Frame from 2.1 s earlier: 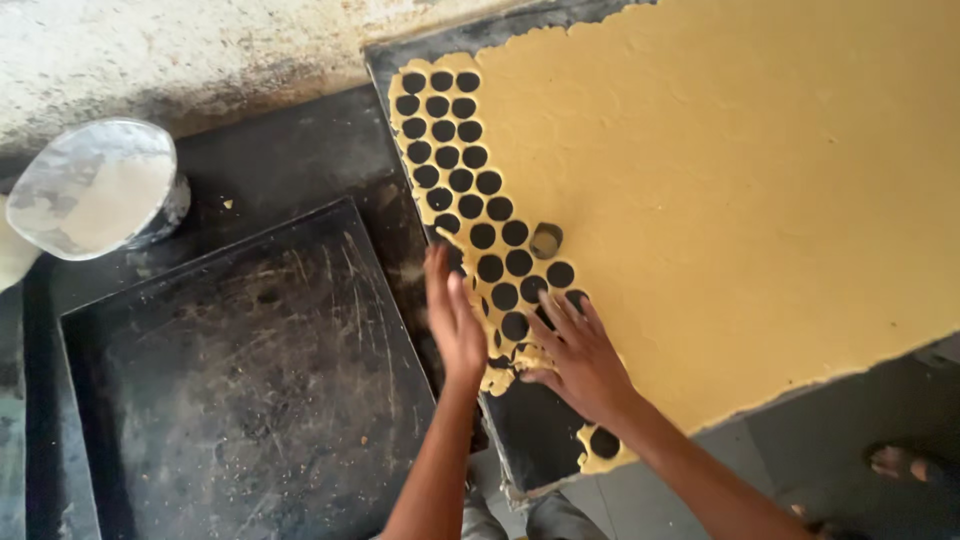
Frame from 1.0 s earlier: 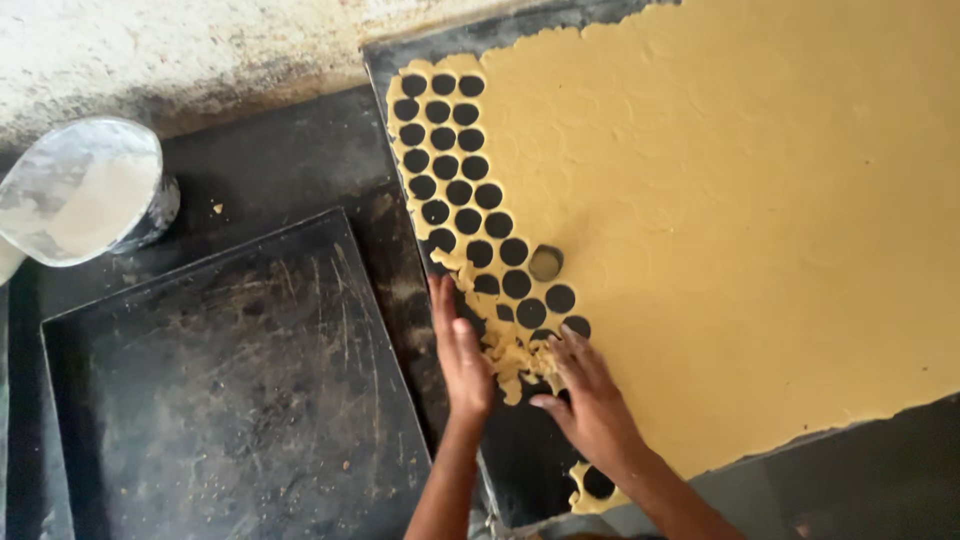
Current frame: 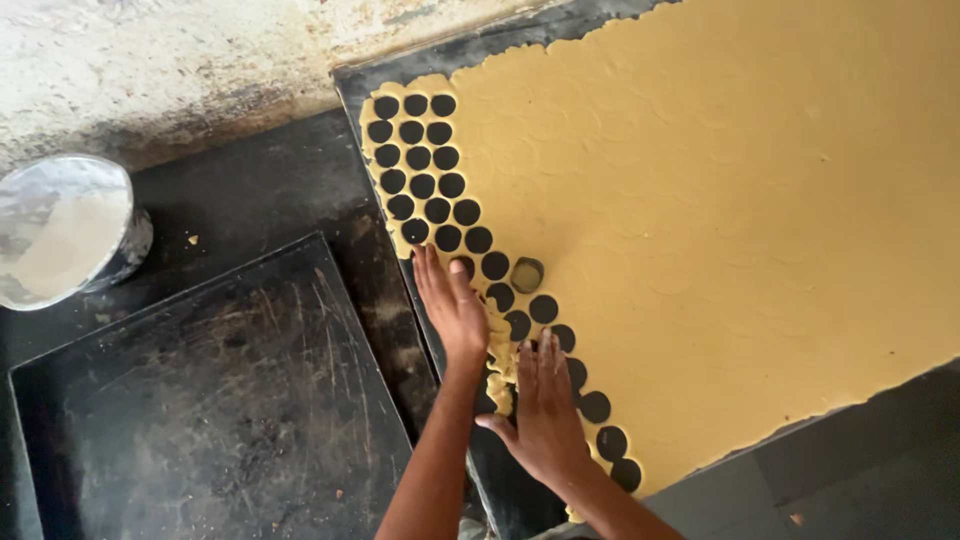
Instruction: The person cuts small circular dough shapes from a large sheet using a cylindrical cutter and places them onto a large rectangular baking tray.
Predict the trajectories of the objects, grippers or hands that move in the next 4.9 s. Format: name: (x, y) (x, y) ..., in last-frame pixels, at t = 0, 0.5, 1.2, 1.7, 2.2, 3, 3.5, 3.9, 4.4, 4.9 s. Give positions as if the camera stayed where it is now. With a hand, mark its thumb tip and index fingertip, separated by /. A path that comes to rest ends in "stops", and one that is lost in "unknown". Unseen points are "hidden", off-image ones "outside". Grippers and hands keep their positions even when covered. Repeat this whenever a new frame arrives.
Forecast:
cylindrical metal cutter: (526, 274) (526, 274) (526, 274) (526, 274) (521, 272) (703, 368) (676, 365) (660, 405) (666, 380) (602, 289)
black rectangular baking tray: (210, 428) (210, 428) (210, 428) (210, 428) (210, 428) (210, 428) (216, 434) (233, 412) (317, 384) (310, 384)
bunch of yellow dough scraps: (499, 345) (450, 281) (415, 202) (415, 175) (413, 179) (392, 124) (395, 134) stops
left hand: (452, 263)/(425, 246) (414, 262)/(414, 228) (356, 173)/(351, 156) (386, 143)/(378, 127) (436, 267)/(434, 240) (421, 130)/(395, 106) (362, 357)/(341, 381) (396, 355)/(387, 371) (486, 323)/(471, 329) (477, 329)/(463, 338)
right hand: (483, 416)/(533, 347) (470, 320)/(464, 273) (429, 242)/(442, 191) (397, 212)/(410, 158) (517, 287)/(519, 262) (711, 372)/(708, 365) (694, 386)/(691, 380) (674, 437)/(675, 423) (678, 404)/(676, 392) (610, 305)/(610, 293)

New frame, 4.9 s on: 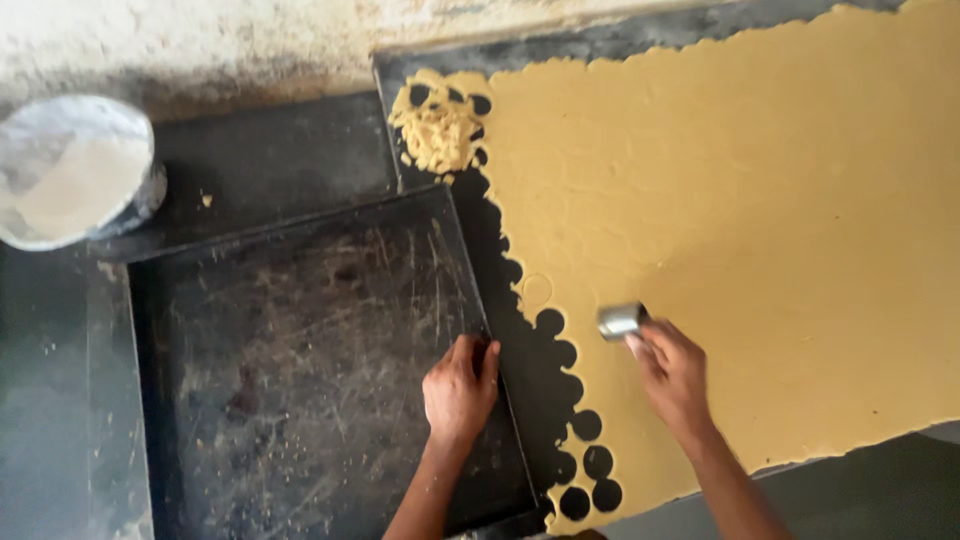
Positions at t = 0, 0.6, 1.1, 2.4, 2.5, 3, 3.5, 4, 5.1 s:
cylindrical metal cutter: (622, 321) (610, 252) (562, 250) (580, 455) (597, 424) (560, 221) (583, 217) (547, 400) (554, 195)
small round dough disc: hidden hidden hidden hidden hidden hidden (561, 224) (495, 434) (503, 443)
left hand: (494, 344)/(479, 351) (447, 430)/(413, 384) (427, 423)/(400, 376) (504, 514)/(510, 468) (504, 512)/(510, 466) (499, 519)/(513, 469) (474, 454)/(467, 421) (500, 454)/(494, 409) (497, 450)/(490, 413)
right hand: (630, 339)/(632, 328) (615, 267)/(610, 258) (567, 271)/(559, 262) (593, 489)/(590, 478) (603, 458)/(602, 447) (566, 240)/(560, 235) (592, 211)/(584, 213) (565, 429)/(557, 418) (565, 202)/(554, 199)

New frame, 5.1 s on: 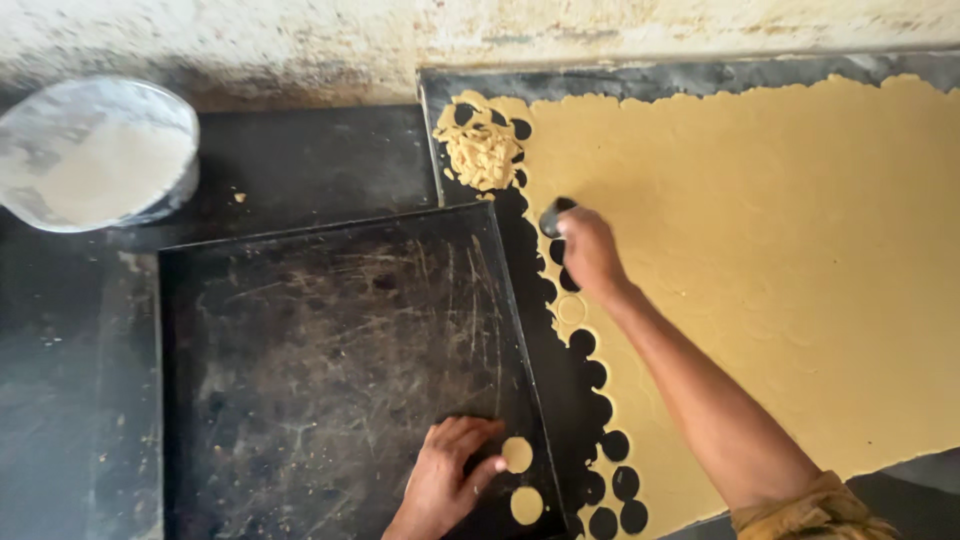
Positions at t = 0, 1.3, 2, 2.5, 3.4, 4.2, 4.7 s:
cylindrical metal cutter: (558, 218) (547, 194) (513, 342) (585, 202) (529, 272) (554, 140) (558, 160)
small round dough disc: hidden hidden hidden hidden (507, 277) (490, 319) (490, 319)
left hand: (505, 464)/(498, 426) (509, 428)/(501, 389) (492, 373)/(481, 328) (499, 379)/(487, 337) (477, 334)/(465, 295) (486, 340)/(478, 304) (476, 319)/(464, 289)
right hand: (573, 225)/(563, 221) (562, 208)/(547, 198) (540, 357)/(535, 349) (600, 221)/(592, 207) (551, 284)/(541, 282) (567, 154)/(558, 146) (569, 151)/(560, 150)

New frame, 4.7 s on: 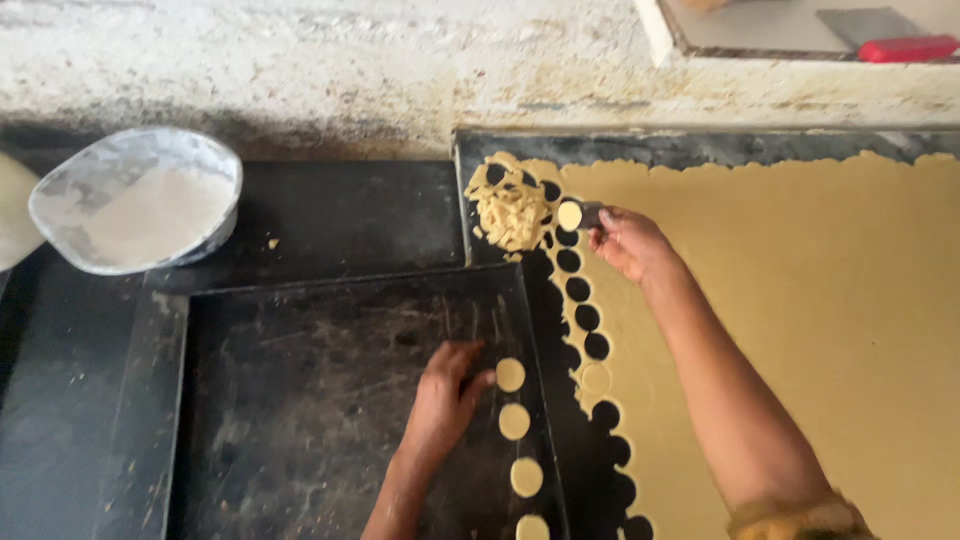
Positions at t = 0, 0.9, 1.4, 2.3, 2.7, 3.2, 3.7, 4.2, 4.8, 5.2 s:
cylindrical metal cutter: (582, 216) (625, 258) (575, 182) (544, 281) (699, 434) outside outside outside outside outside
small round dough disc: (570, 216) (505, 334) stops
left hand: (493, 376)/(483, 343) (506, 354)/(495, 310) (509, 355)/(490, 311) (495, 310)/(485, 278) (481, 310)/(480, 279) (442, 496)/(442, 475) (444, 492)/(442, 471) outside outside outside
right hand: (593, 208)/(584, 206) (635, 274)/(633, 266) (588, 196)/(576, 188) (565, 298)/(558, 285) (716, 460)/(710, 449) outside outside outside outside outside

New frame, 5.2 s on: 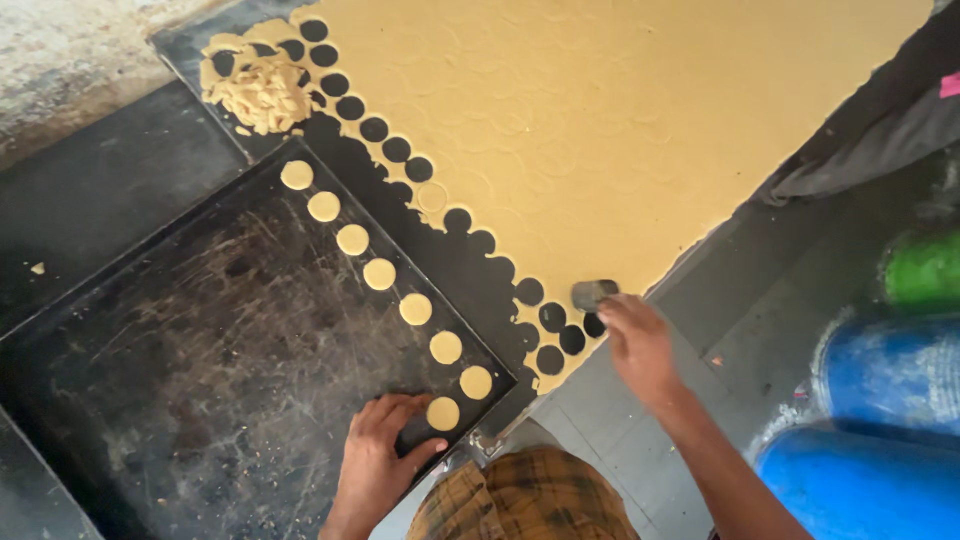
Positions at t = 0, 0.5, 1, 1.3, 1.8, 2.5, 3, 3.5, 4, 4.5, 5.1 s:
cylindrical metal cutter: (595, 295) (604, 275) (521, 377) (677, 333) (678, 329) (620, 301) (611, 266) (557, 268) (531, 302) (460, 387) (544, 247)
small round dough disc: hidden (566, 296) (566, 296) (557, 305) (547, 310) (394, 456) (399, 449) stops
small round dough disc: hidden hidden hidden hidden hidden hidden hidden hidden (514, 319) (367, 480) (364, 484)
left hand: (443, 443)/(427, 402) (408, 438)/(393, 402) (434, 433)/(423, 397) (555, 328)/(569, 293) (555, 324)/(564, 302) (392, 447)/(383, 429) (374, 437)/(365, 416) (366, 432)/(358, 413) (364, 488)/(342, 455) (378, 502)/(367, 462) (382, 501)/(362, 451)
right hand: (616, 318)/(605, 306) (625, 272)/(614, 272) (545, 388)/(531, 385) (706, 354)/(696, 340) (704, 342)/(695, 336) (643, 312)/(634, 305) (626, 289)/(618, 278) (576, 287)/(561, 280) (561, 304)/(556, 306) (483, 404)/(473, 395) (562, 262)/(550, 252)

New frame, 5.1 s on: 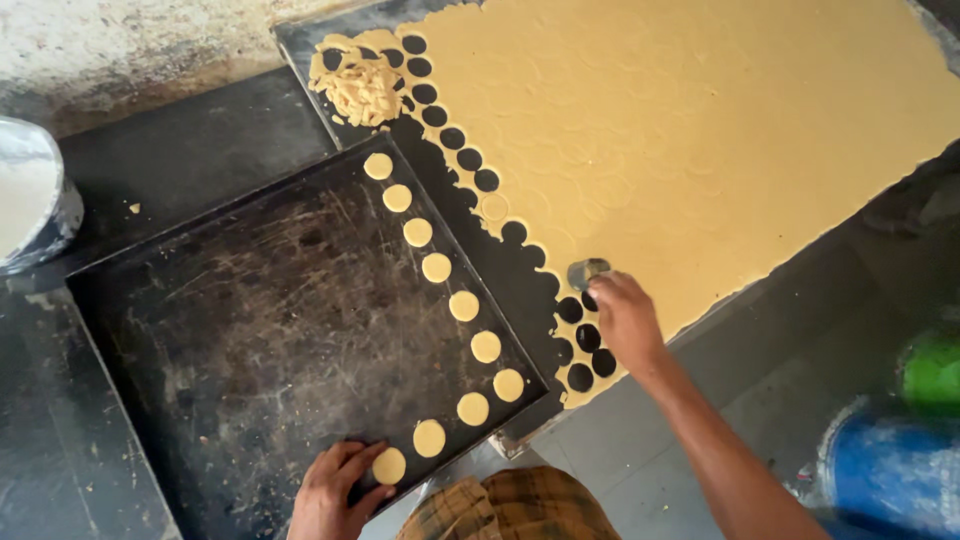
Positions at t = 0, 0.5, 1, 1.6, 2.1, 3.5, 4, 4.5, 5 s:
cylindrical metal cutter: (588, 274) (607, 252) (363, 455) (598, 262) (570, 244) (600, 237) (544, 220) (540, 248) (276, 495)
small round dough disc: hidden (592, 256) (308, 502) (343, 496) stops
small round dough disc: hidden hidden hidden hidden hidden hidden hidden (527, 251) (268, 529)
left hand: (391, 491)/(381, 439) (353, 476)/(343, 430) (341, 507)/(328, 459) (353, 516)/(346, 466) (342, 514)/(339, 470) (346, 439)/(339, 415) (367, 416)/(363, 394) (328, 426)/(327, 405) outside/(235, 501)
right hand: (603, 292)/(593, 281) (623, 250)/(611, 255) (396, 470)/(384, 466) (608, 278)/(605, 274) (586, 257)/(574, 253) (610, 252)/(608, 242) (557, 238)/(541, 226) (559, 246)/(547, 247) (306, 500)/(289, 499)

